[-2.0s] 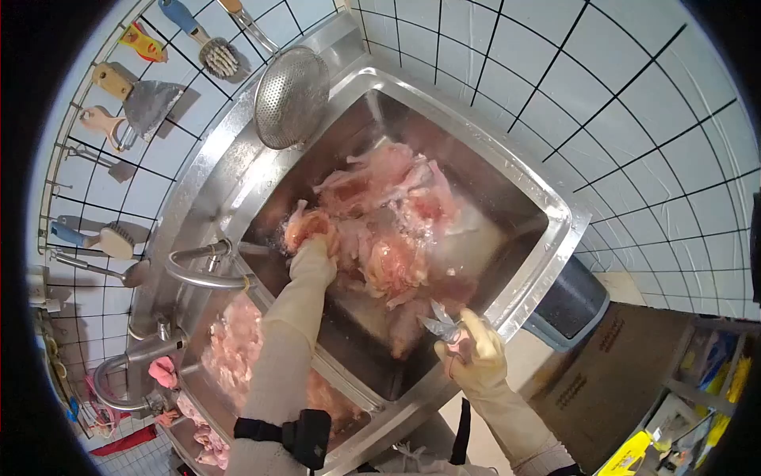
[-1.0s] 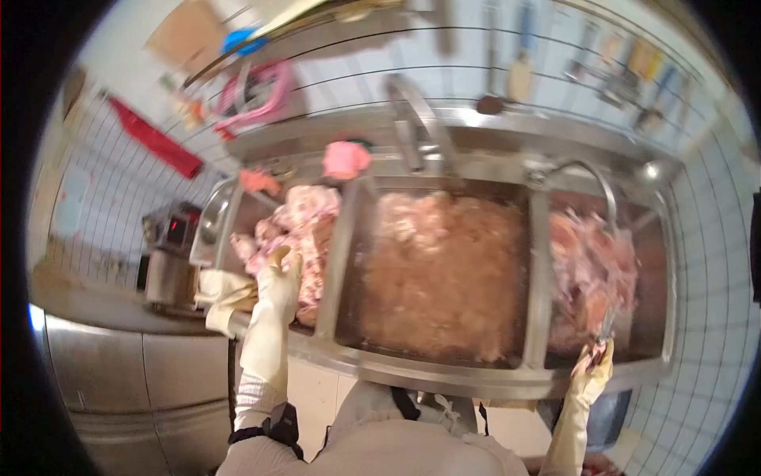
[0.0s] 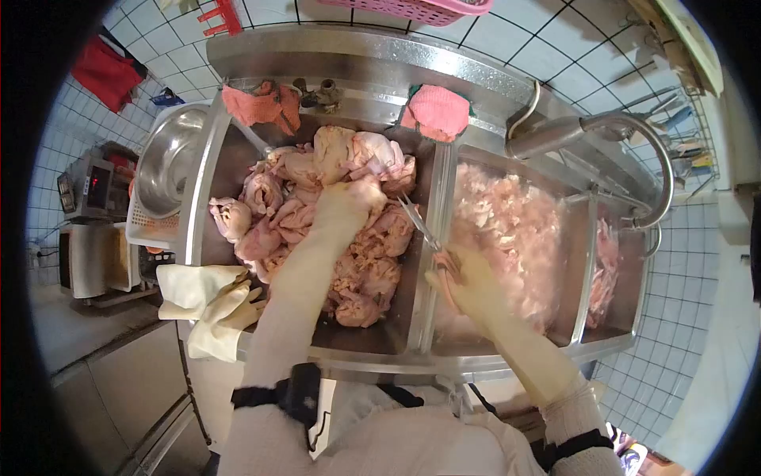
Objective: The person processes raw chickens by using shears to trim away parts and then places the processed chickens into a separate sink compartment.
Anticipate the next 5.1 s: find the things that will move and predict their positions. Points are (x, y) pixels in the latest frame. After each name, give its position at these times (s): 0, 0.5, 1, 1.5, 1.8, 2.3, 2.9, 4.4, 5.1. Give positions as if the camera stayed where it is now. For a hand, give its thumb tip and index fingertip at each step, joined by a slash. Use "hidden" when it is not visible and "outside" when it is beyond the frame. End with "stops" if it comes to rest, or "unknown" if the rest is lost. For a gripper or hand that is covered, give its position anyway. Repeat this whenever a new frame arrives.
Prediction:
pink-handled kitchen shears: (435, 246) (385, 218) (351, 278) (380, 237) (386, 235) (388, 250) (416, 285) (404, 276) (366, 329)
raw split chicken: (363, 205) (355, 252) (340, 294) (359, 305) (367, 306) (365, 293) (343, 338) (341, 359) (336, 345)
left hand: (359, 214)/(351, 194) (352, 293)/(350, 233) (298, 271)/(330, 246) (327, 287)/(363, 259) (362, 312)/(348, 268) (358, 300)/(333, 266) (322, 337)/(320, 296) (324, 356)/(318, 324) (327, 345)/(306, 313)
right hand: (431, 275)/(437, 255) (364, 263)/(361, 241) (367, 299)/(358, 265) (384, 288)/(373, 262) (389, 247)/(391, 248) (379, 250)/(376, 239) (411, 336)/(412, 292) (410, 292)/(403, 287) (376, 368)/(382, 336)

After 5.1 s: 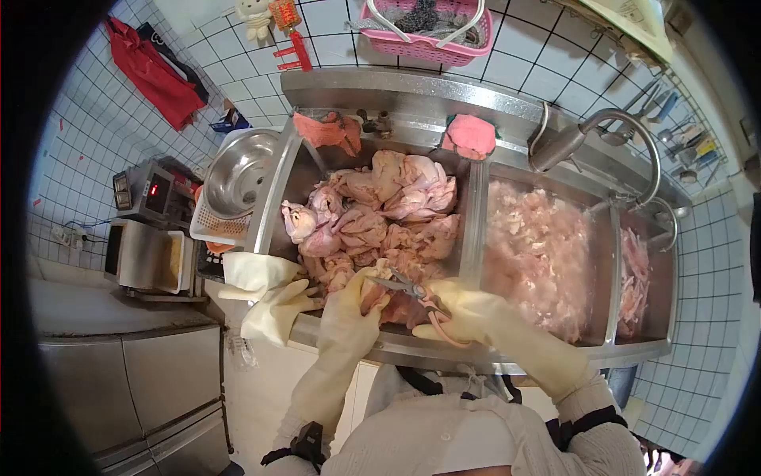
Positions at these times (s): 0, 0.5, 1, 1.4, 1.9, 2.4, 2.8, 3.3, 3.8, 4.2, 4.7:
pink-handled kitchen shears: (415, 292) (413, 280) (410, 286) (431, 256) (435, 222) (429, 258) (438, 262) (454, 274) (446, 275) (441, 236) (443, 244)
raw split chicken: (390, 297) (388, 288) (387, 289) (381, 282) (397, 271) (383, 281) (380, 286) (382, 307) (392, 303) (400, 317) (370, 282)
left hand: (382, 301)/(366, 272) (370, 292)/(363, 268) (364, 289)/(356, 261) (358, 284)/(346, 259) (371, 293)/(372, 254) (359, 262)/(361, 244) (349, 262)/(363, 246) (351, 276)/(374, 261) (368, 278)/(389, 267) (385, 307)/(385, 286) (345, 275)/(354, 260)
right hand: (422, 327)/(428, 301) (399, 291)/(412, 303) (412, 296)/(411, 293) (420, 285)/(426, 277) (417, 256)/(416, 224) (451, 275)/(450, 249) (457, 288)/(458, 269) (469, 289)/(471, 271) (447, 286)/(454, 270) (431, 249)/(440, 249) (448, 257)/(443, 252)

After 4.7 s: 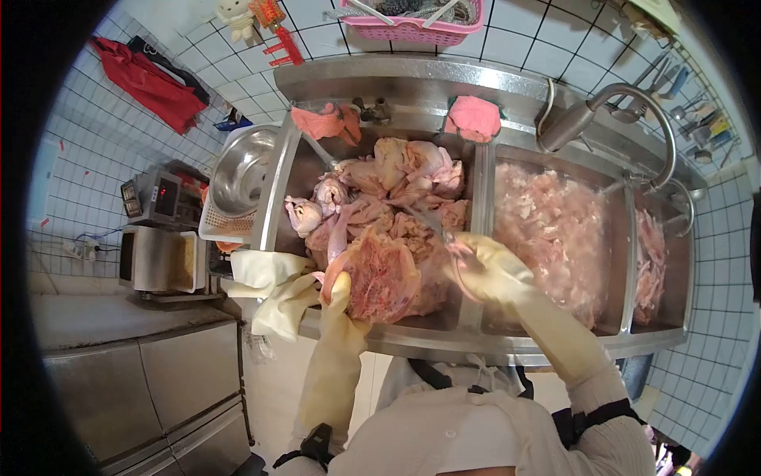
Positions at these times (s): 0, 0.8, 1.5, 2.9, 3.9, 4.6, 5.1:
pink-handled kitchen shears: (447, 238) (606, 287) (658, 305) (436, 199) (464, 271) (445, 233) (433, 249)
raw split chicken: (377, 277) (478, 283) (648, 279) hidden hidden hidden hidden
raw split chicken: hidden hidden hidden (387, 230) (418, 291) (399, 268) (358, 267)
left hand: (344, 276)/(355, 258) (454, 272)/(459, 245) (358, 255)/(346, 256) (352, 230)/(359, 216) (403, 295)/(381, 280) (356, 261)/(361, 246) (331, 251)/(338, 236)
right hand: (452, 251)/(448, 245) (543, 291)/(530, 269) (659, 297)/(661, 293) (444, 219)/(429, 193) (443, 285)/(447, 255) (435, 266)/(435, 234) (447, 261)/(452, 257)

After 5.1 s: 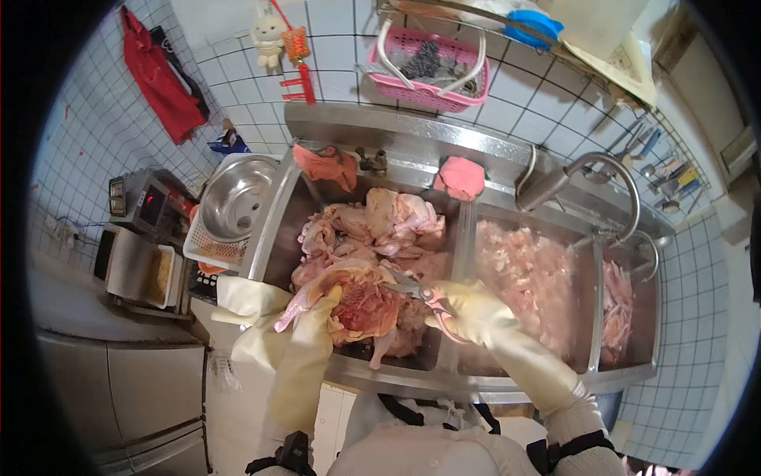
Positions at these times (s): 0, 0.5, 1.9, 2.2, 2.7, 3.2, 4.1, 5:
pink-handled kitchen shears: (422, 294) (430, 315) (409, 299) (411, 297) (407, 304) (413, 308) (408, 311) (416, 314)
raw split chicken: (357, 305) (376, 314) (363, 325) (360, 334) (369, 338) (357, 336) (372, 325) (385, 348)
left hand: (335, 287)/(340, 275) (355, 304)/(362, 287) (340, 298)/(346, 291) (336, 301)/(339, 299) (345, 310)/(344, 306) (334, 308)/(331, 302) (349, 305)/(342, 297) (365, 316)/(371, 304)
right hand: (435, 305)/(438, 302) (439, 310)/(431, 311) (409, 328)/(412, 302) (428, 325)/(415, 282) (422, 325)/(409, 297) (421, 338)/(414, 302) (401, 313)/(392, 311) (437, 333)/(424, 307)

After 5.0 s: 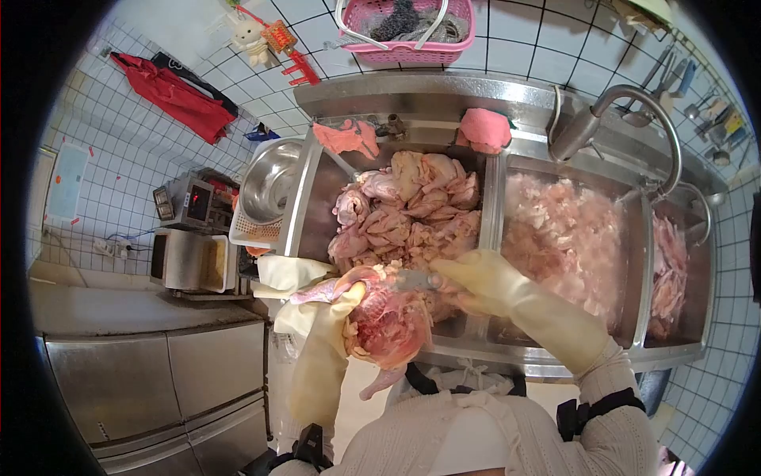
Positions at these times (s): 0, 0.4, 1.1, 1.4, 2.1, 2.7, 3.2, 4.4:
pink-handled kitchen shears: (429, 281) (437, 279) (430, 269) (435, 310) (439, 253) (407, 218) (408, 222) (456, 282)
raw split chicken: (384, 318) (379, 317) (376, 302) (356, 312) (362, 307) (384, 273) (390, 297) (382, 323)
left hand: (360, 286)/(374, 273) (359, 288)/(371, 273) (348, 289)/(352, 279) (319, 291)/(341, 276) (329, 290)/(331, 279) (356, 317)/(358, 299) (368, 288)/(372, 265) (336, 301)/(355, 289)
right hand: (451, 301)/(438, 272) (437, 303)/(437, 274) (419, 287)/(422, 278) (444, 348)/(432, 307) (418, 264)/(420, 273) (402, 263)/(393, 234) (423, 248)/(423, 228) (474, 294)/(480, 277)

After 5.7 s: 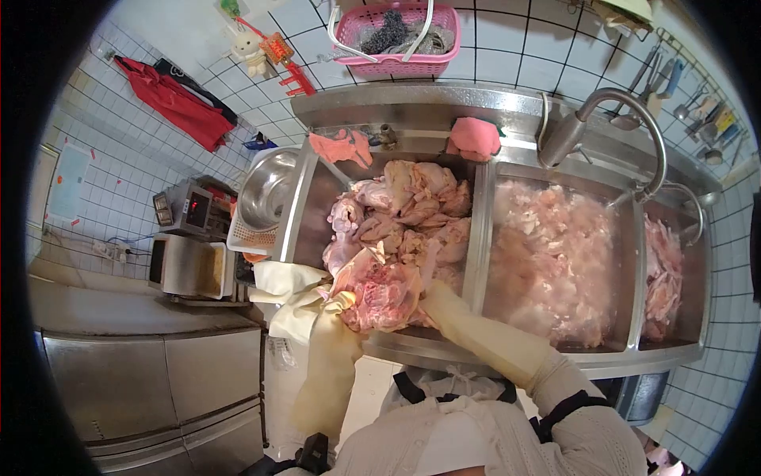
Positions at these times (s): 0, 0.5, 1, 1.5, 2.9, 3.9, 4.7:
pink-handled kitchen shears: hidden hidden hidden (430, 299) (618, 289) (472, 277) (455, 287)
raw split chicken: (379, 293) (372, 309) (372, 313) (355, 298) (653, 272) stops
raw pale chicken: hidden hidden hidden hidden (414, 275) (397, 267) (396, 292)
left hand: (349, 300)/(356, 285) (342, 311)/(352, 288) (344, 316)/(353, 293) (339, 308)/(338, 286) (403, 266)/(392, 255) (401, 288)/(404, 269) (367, 276)/(368, 280)
right hand: (415, 299)/(421, 301) (408, 289)/(408, 265) (410, 271)/(409, 271) (423, 281)/(415, 300) (612, 279)/(609, 275) (460, 290)/(472, 279) (441, 303)/(451, 292)

